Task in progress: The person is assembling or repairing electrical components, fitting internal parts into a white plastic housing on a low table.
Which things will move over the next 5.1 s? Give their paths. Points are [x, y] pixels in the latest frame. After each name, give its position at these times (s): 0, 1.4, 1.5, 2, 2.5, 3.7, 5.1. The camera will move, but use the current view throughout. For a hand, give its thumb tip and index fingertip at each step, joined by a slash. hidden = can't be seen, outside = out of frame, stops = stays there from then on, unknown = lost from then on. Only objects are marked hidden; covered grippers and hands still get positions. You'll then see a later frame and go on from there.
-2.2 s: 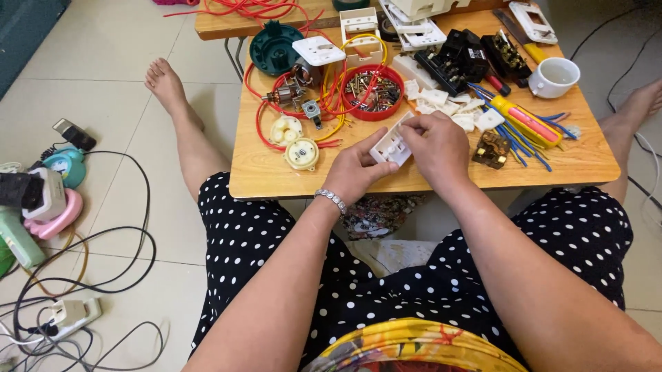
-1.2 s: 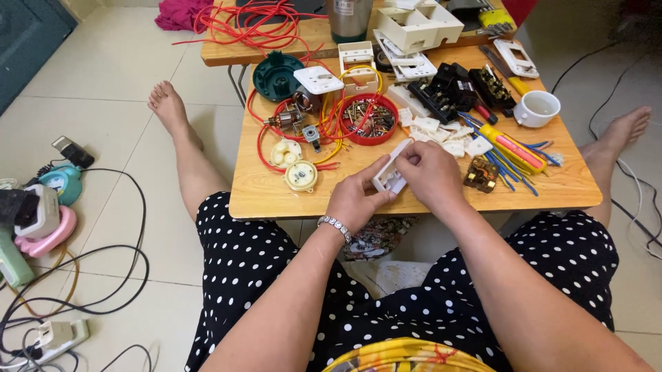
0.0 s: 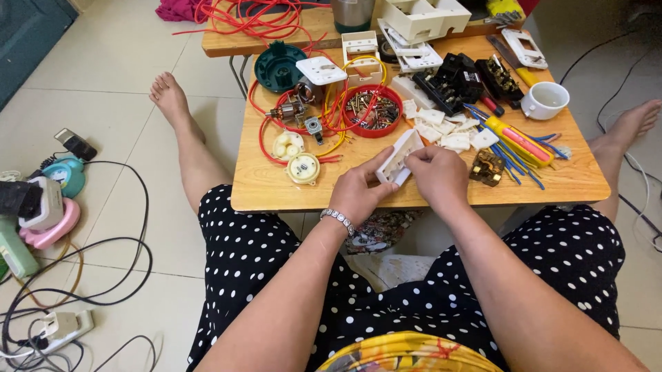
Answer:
right hand: [412, 163]/[412, 163] [393, 163]/[393, 161] [391, 163]/[391, 162] [388, 174]/[386, 172] [391, 171]/[385, 174] [388, 175]/[384, 175] [403, 188]/[405, 198]

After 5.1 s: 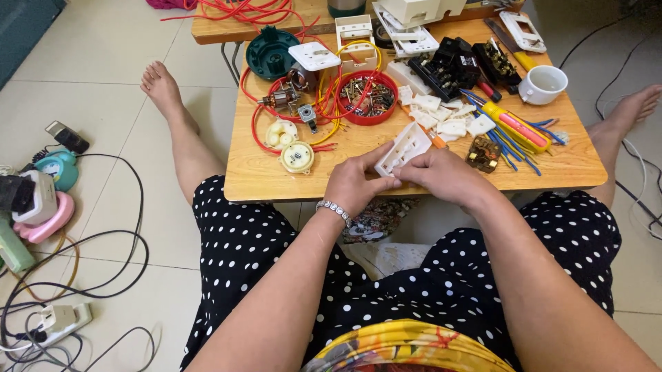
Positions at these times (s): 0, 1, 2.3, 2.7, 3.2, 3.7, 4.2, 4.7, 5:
white plastic socket housing: [402, 151] [396, 161] [401, 155] [397, 163] [389, 167] [391, 169] [394, 169] [381, 162] [396, 164]
small white wad: hidden [390, 142] [410, 121] [395, 126] [377, 134] [378, 137] [389, 135] [369, 140] [402, 131]
left hand: [401, 186]/[390, 142] [393, 177]/[383, 145] [395, 176]/[386, 146] [403, 185]/[384, 141] [384, 166]/[370, 137] [387, 170]/[373, 146] [393, 174]/[375, 150] [401, 180]/[374, 136] [401, 181]/[377, 139]
right hand: [399, 176]/[401, 186] [397, 156]/[397, 144] [418, 126]/[412, 121] [403, 133]/[398, 125] [385, 137]/[379, 131] [385, 143]/[383, 137] [394, 144]/[393, 138] [379, 146]/[376, 139] [408, 142]/[406, 134]

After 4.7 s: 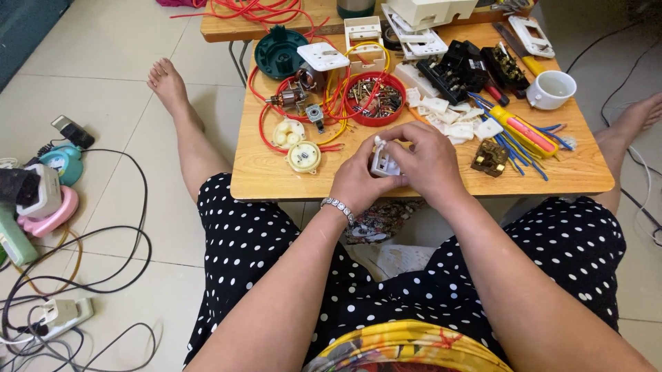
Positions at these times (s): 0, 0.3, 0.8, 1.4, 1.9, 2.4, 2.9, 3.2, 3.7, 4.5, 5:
white plastic socket housing: [390, 163] [404, 166] [396, 162] [389, 162] [410, 168] [408, 184] [411, 184] [415, 188] [417, 190] [408, 170] [401, 174]
small white wad: [379, 142] [412, 132] hidden hidden hidden hidden hidden hidden hidden hidden hidden
left hand: [410, 183]/[383, 137] [410, 183]/[385, 140] [409, 182]/[384, 143] [409, 182]/[384, 147] [413, 186]/[387, 149] [401, 172]/[400, 154] [396, 176]/[398, 150] [399, 172]/[399, 152] [394, 163]/[393, 166] [404, 191]/[398, 168] [408, 194]/[402, 159]
right hand: [388, 148]/[385, 140] [418, 144]/[415, 136] [403, 150]/[403, 145] [389, 147]/[389, 144] [439, 164]/[441, 162] [417, 153]/[414, 145] [424, 161]/[422, 155] [416, 159]/[412, 154] [416, 160]/[418, 160] [411, 162]/[414, 167] [404, 168]/[405, 171]

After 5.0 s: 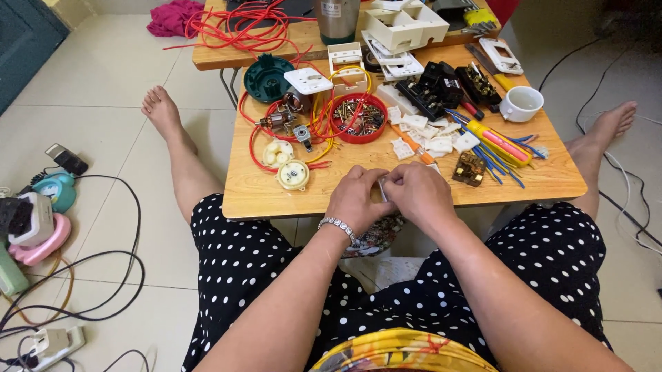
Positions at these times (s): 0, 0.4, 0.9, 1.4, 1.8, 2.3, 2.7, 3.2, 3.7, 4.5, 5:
white plastic socket housing: [385, 189] [386, 189] [387, 190] [386, 190] [387, 191] [386, 188] [390, 187] [396, 184] [390, 184] [424, 178] [388, 192]
right hand: [387, 184]/[389, 186] [390, 184]/[393, 183] [392, 190]/[386, 186] [395, 195]/[391, 196] [392, 188]/[387, 186] [395, 190]/[391, 193] [399, 199]/[397, 204] [394, 199]/[394, 204] [390, 198]/[390, 195] [391, 199]/[387, 197] [383, 181]/[384, 178]

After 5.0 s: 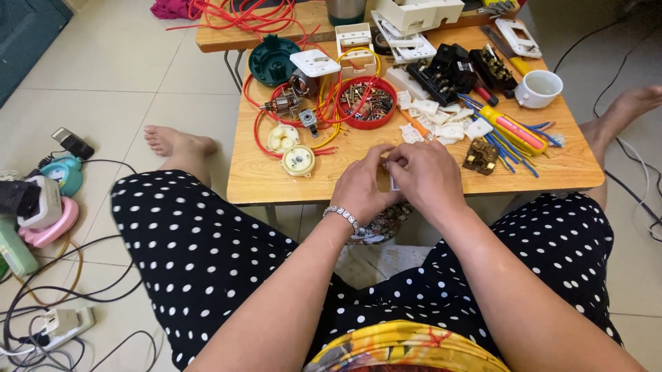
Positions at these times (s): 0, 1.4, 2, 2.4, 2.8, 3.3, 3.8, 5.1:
white plastic socket housing: [395, 179] [412, 177] [414, 171] [412, 171] [412, 170] [413, 171] [407, 173] [403, 171]
right hand: [391, 168]/[391, 164] [421, 161]/[423, 159] [430, 156]/[439, 153] [425, 164]/[430, 161] [433, 158]/[439, 158] [433, 159]/[436, 159] [419, 160]/[421, 163] [399, 175]/[403, 172]

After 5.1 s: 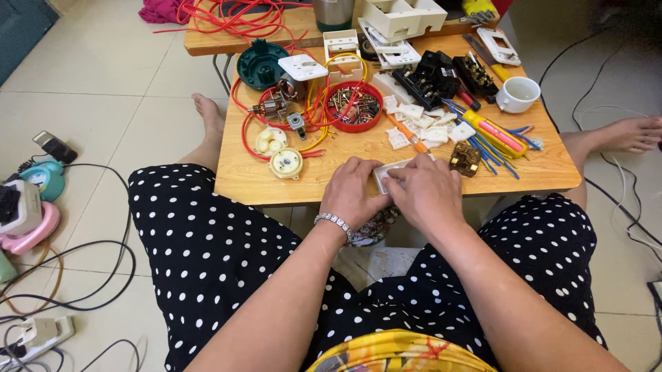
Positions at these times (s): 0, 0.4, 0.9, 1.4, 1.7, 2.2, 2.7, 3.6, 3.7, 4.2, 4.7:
white plastic socket housing: [391, 176] [391, 177] [389, 179] [390, 179] [390, 180] [401, 176] [398, 178] [399, 173] [399, 174] [402, 172] [405, 178]
left hand: [388, 195]/[380, 167] [392, 196]/[380, 166] [392, 198]/[380, 167] [393, 198]/[380, 168] [393, 199]/[379, 169] [392, 199]/[378, 167] [391, 201]/[379, 167] [391, 197]/[379, 166] [392, 198]/[379, 166] [393, 197]/[378, 165] [408, 202]/[387, 158]
right hand: [388, 179]/[391, 177] [395, 176]/[400, 168] [397, 174]/[399, 174] [402, 173]/[403, 173] [398, 180]/[396, 177] [422, 173]/[421, 169] [414, 182]/[412, 181] [399, 181]/[399, 184] [415, 177]/[416, 179] [424, 173]/[428, 173] [433, 166]/[434, 168]

